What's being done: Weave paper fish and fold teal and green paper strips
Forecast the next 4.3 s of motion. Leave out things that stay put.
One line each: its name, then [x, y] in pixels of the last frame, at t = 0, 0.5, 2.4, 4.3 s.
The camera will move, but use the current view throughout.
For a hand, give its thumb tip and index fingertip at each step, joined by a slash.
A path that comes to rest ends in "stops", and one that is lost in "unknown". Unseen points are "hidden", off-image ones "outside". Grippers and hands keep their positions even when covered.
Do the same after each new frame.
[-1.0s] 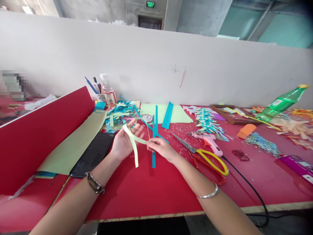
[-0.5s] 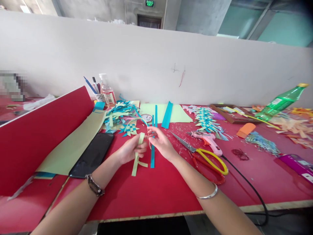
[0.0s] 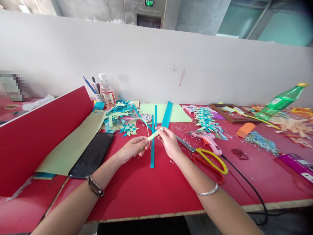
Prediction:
thin pale green paper strip: [153, 136] [150, 140] [152, 139] [156, 130]
long pale green paper sheet: [74, 144] [74, 144] [80, 137] [76, 136]
left hand: [150, 141]/[148, 146] [147, 143]/[145, 147] [85, 141]/[78, 141] [96, 123]/[92, 129]
right hand: [160, 130]/[156, 129] [150, 141]/[149, 137] [157, 134]/[151, 130] [154, 137]/[150, 141]

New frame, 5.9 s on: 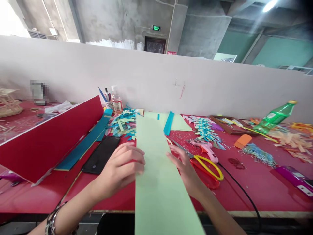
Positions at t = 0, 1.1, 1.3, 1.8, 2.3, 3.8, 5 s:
long pale green paper sheet: [156, 170] [151, 176] [151, 179] [152, 178] [164, 179] [182, 190] outside
left hand: [138, 167]/[141, 174] [136, 188]/[142, 190] [136, 179]/[133, 182] [140, 174]/[139, 166] [142, 174]/[135, 176] [144, 177]/[142, 188] outside/[148, 231]

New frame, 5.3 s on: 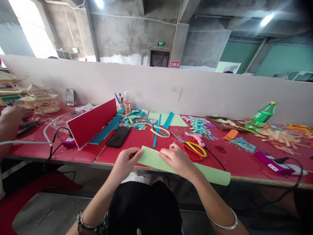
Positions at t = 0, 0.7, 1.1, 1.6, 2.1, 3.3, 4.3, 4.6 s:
long pale green paper sheet: [181, 166] [167, 152] [152, 148] [145, 149] [144, 149] [152, 156] [151, 156] [153, 153]
left hand: [144, 150]/[142, 158] [132, 143]/[130, 151] [118, 140]/[118, 146] [118, 141]/[118, 133] [138, 143]/[135, 148] [146, 155]/[151, 152] [120, 177]/[133, 158] [120, 177]/[132, 158]
right hand: [160, 153]/[166, 161] [147, 145]/[150, 148] [147, 144]/[151, 148] [143, 143]/[148, 148] [145, 142]/[149, 147] [157, 151]/[160, 156] [157, 152]/[161, 157] [151, 155]/[145, 150]

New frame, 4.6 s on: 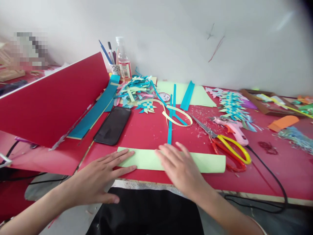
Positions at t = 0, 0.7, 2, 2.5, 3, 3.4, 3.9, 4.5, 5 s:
long pale green paper sheet: [169, 161] [165, 161] [165, 175] [158, 171] [161, 160] [157, 158] [158, 156] [159, 150] [156, 152]
left hand: [118, 199]/[136, 167] [118, 195]/[135, 167] [139, 165]/[139, 148] [150, 169]/[148, 156] [162, 153]/[152, 155] [154, 152]/[154, 153] [161, 166]/[168, 158] [157, 152]/[158, 152] [145, 141]/[141, 147]
right hand: [165, 164]/[156, 153] [175, 192]/[165, 169] [181, 183]/[180, 158] [179, 172]/[181, 176] [184, 152]/[186, 158] [179, 149]/[180, 150] [169, 153]/[167, 148] [172, 149]/[170, 155] [191, 144]/[192, 152]

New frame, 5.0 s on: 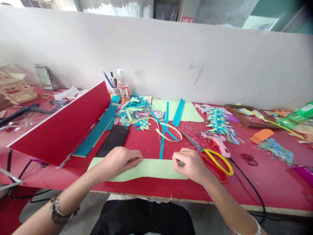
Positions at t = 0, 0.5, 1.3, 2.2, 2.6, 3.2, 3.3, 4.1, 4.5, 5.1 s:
long pale green paper sheet: [149, 168] [148, 171] [170, 160] [138, 156] [151, 158] [177, 152] [182, 147] [182, 158] [168, 178] [190, 171]
left hand: [140, 160]/[137, 164] [148, 164]/[146, 168] [123, 147]/[126, 144] [141, 152]/[139, 155] [153, 153]/[150, 158] [107, 139]/[103, 143] [103, 140]/[103, 139] [108, 152]/[104, 135] [152, 171]/[158, 155] [110, 160]/[111, 166]
right hand: [178, 160]/[179, 167] [162, 165]/[161, 168] [185, 159]/[186, 165] [191, 147]/[190, 152] [160, 155]/[161, 158] [192, 151]/[195, 159] [196, 149]/[198, 156] [192, 156]/[190, 160] [173, 173]/[169, 174] [206, 169]/[204, 173]

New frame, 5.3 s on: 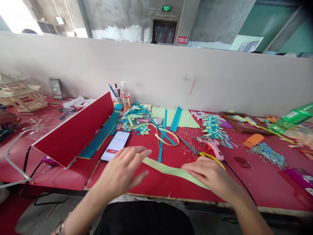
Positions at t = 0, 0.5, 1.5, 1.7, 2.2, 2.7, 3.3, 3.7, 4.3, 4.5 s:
long pale green paper sheet: [179, 173] [165, 181] [158, 168] [163, 160] [189, 153] [185, 150] [181, 151] [164, 155] [162, 173] [163, 175]
left hand: [141, 166]/[145, 155] [166, 174]/[156, 180] [151, 155]/[148, 161] [133, 143]/[132, 147] [171, 201]/[173, 196] [159, 162]/[161, 162] [138, 125]/[137, 117] [155, 145]/[159, 144] [159, 144]/[157, 150] [163, 148]/[161, 146]
right hand: [191, 171]/[184, 172] [176, 170]/[176, 179] [167, 163]/[168, 168] [179, 156]/[180, 163] [194, 146]/[193, 151] [193, 147]/[192, 151] [189, 148]/[187, 152] [177, 159]/[177, 164] [156, 163]/[160, 149] [158, 155]/[160, 147]

